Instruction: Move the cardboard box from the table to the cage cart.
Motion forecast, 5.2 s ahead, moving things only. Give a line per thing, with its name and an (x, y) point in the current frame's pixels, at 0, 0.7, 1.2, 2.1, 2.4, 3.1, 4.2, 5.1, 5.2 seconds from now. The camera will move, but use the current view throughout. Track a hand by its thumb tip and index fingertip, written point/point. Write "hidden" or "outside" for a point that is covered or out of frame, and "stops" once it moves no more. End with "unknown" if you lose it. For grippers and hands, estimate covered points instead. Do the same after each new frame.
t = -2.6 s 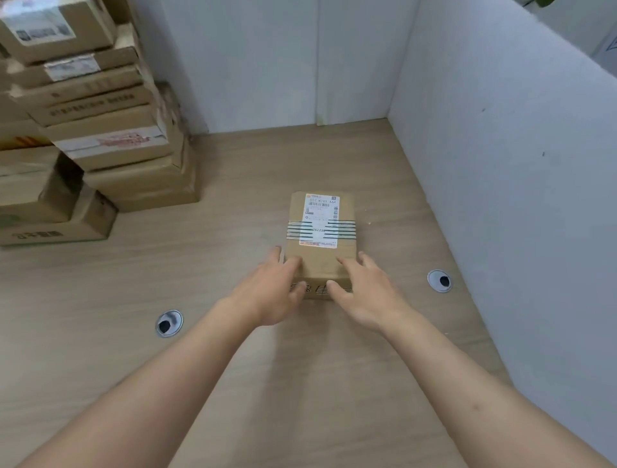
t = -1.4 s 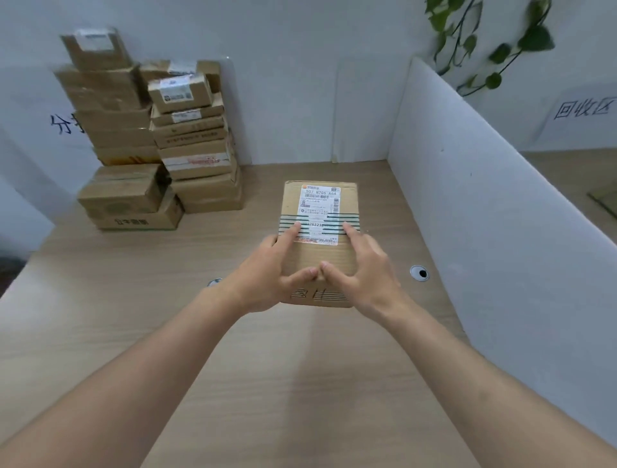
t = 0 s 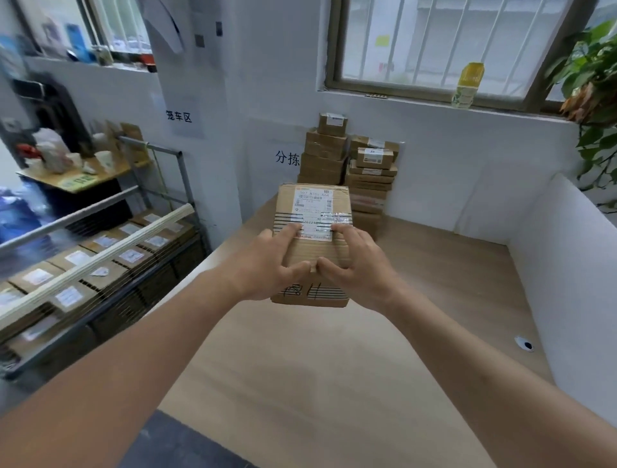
cardboard box with green-striped tape and white label: (312, 243) (137, 286) outside outside outside outside outside (21, 321) (22, 321)
left hand: (310, 260)/(298, 218) (139, 303)/(121, 268) outside outside outside outside outside (23, 333)/(8, 319) (19, 334)/(12, 317)
right hand: (319, 256)/(333, 221) (148, 297)/(155, 262) outside outside outside outside outside/(4, 297) (28, 317)/(28, 314) (27, 319)/(26, 314)

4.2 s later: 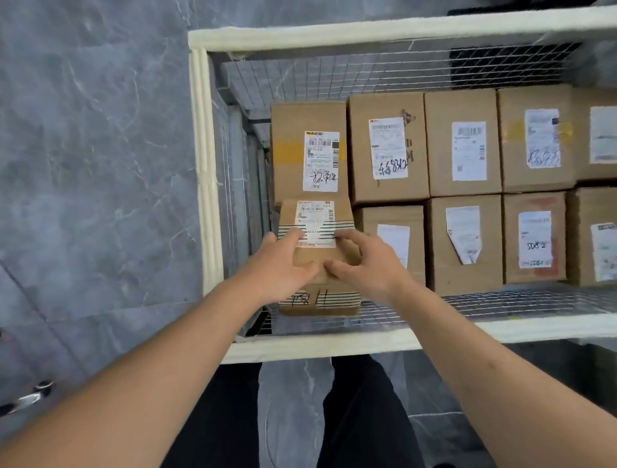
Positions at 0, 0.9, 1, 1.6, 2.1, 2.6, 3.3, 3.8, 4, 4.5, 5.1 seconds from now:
left hand: (317, 260)/(304, 227) (310, 277)/(310, 223) (306, 270)/(316, 224) (331, 256)/(330, 214) (566, 307)/(525, 138) unknown
right hand: (328, 262)/(334, 233) (332, 269)/(334, 239) (329, 270)/(333, 238) (350, 260)/(354, 235) outside unknown

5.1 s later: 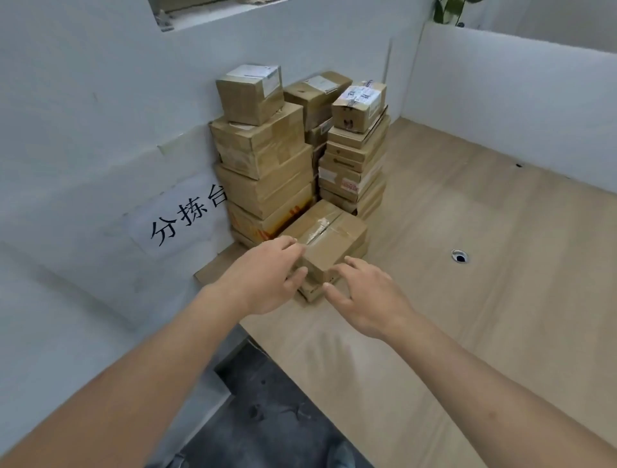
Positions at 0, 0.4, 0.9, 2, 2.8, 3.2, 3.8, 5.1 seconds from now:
clear-taped cardboard box with green logo: (323, 237) (323, 237) (325, 237) (332, 225) (211, 287) (135, 366) outside hidden
left hand: (308, 264)/(309, 240) (314, 241)/(317, 225) (302, 245)/(310, 228) (314, 251)/(306, 204) (211, 341)/(161, 286) (125, 441)/(67, 383) outside unknown
right hand: (325, 282)/(334, 273) (332, 254)/(341, 249) (319, 254)/(336, 243) (334, 249)/(362, 222) (225, 323)/(244, 260) (144, 413)/(162, 337) outside/(45, 466) unknown

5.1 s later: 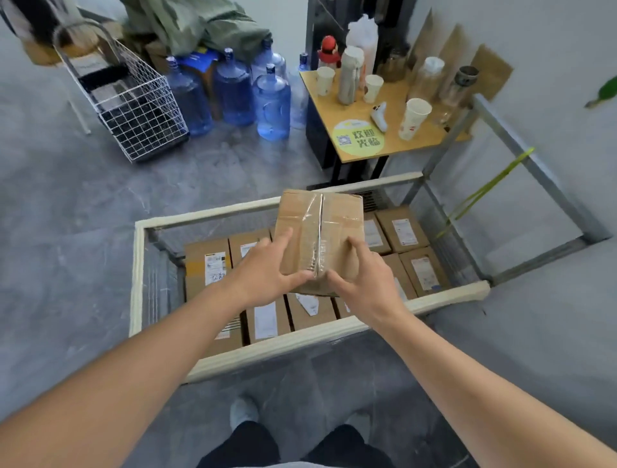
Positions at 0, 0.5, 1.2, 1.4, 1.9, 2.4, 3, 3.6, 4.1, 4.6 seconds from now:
clear-taped cardboard box with green logo: (320, 240) (210, 228) (186, 248) (169, 251) (165, 250) (160, 250) (167, 251) (170, 253) (170, 257) (159, 246)
left hand: (315, 272)/(288, 223) (204, 249)/(186, 221) (177, 260)/(166, 236) (175, 266)/(161, 237) (182, 274)/(170, 248) (176, 267)/(164, 248) (184, 271)/(171, 253) (184, 266)/(173, 248) (185, 274)/(174, 254) (180, 269)/(180, 249)
right hand: (327, 268)/(352, 233) (217, 255)/(238, 226) (203, 264)/(211, 253) (188, 279)/(197, 264) (198, 287)/(199, 272) (208, 289)/(204, 270) (207, 293)/(203, 271) (204, 291)/(202, 271) (204, 287)/(202, 270) (191, 269)/(199, 257)

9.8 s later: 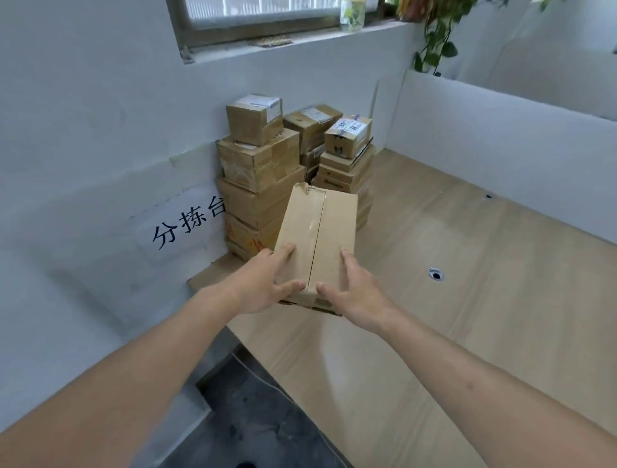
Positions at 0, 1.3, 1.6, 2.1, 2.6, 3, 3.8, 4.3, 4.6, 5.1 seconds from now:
long cardboard box with black Chinese print: (315, 246) (115, 372) outside outside hidden hidden hidden hidden hidden hidden
left hand: (305, 281)/(292, 240) (131, 455)/(68, 404) outside unknown
right hand: (312, 284)/(341, 243) (152, 442)/(163, 349) outside/(83, 463) outside unknown

